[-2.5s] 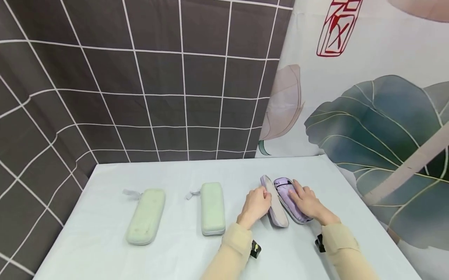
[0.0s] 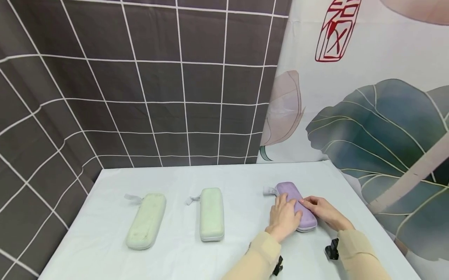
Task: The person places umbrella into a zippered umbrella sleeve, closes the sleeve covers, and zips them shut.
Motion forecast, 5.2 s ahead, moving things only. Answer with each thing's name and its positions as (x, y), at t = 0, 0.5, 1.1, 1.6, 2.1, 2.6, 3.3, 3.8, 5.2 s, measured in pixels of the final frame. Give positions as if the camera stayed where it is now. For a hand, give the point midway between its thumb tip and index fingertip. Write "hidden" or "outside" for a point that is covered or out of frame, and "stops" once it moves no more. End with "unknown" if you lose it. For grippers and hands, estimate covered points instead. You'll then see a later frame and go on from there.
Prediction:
purple zippered umbrella case: (295, 207) (296, 206) (295, 206) (295, 207) (292, 207) (291, 208) (286, 206) (282, 205) (280, 210)
left hand: (302, 206) (280, 200) (281, 204) (280, 204) (279, 208) (276, 211) (266, 212) (262, 212) (259, 206)
right hand: (304, 204) (303, 200) (299, 199) (300, 203) (298, 206) (296, 211) (288, 213) (281, 210) (285, 209)

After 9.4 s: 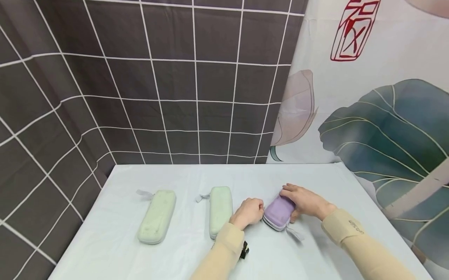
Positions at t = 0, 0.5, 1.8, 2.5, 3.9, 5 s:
purple zippered umbrella case: (281, 210) (280, 208) (276, 202) (277, 203) stops
left hand: (265, 212) (260, 210) (255, 203) (255, 201) (262, 196) (268, 200)

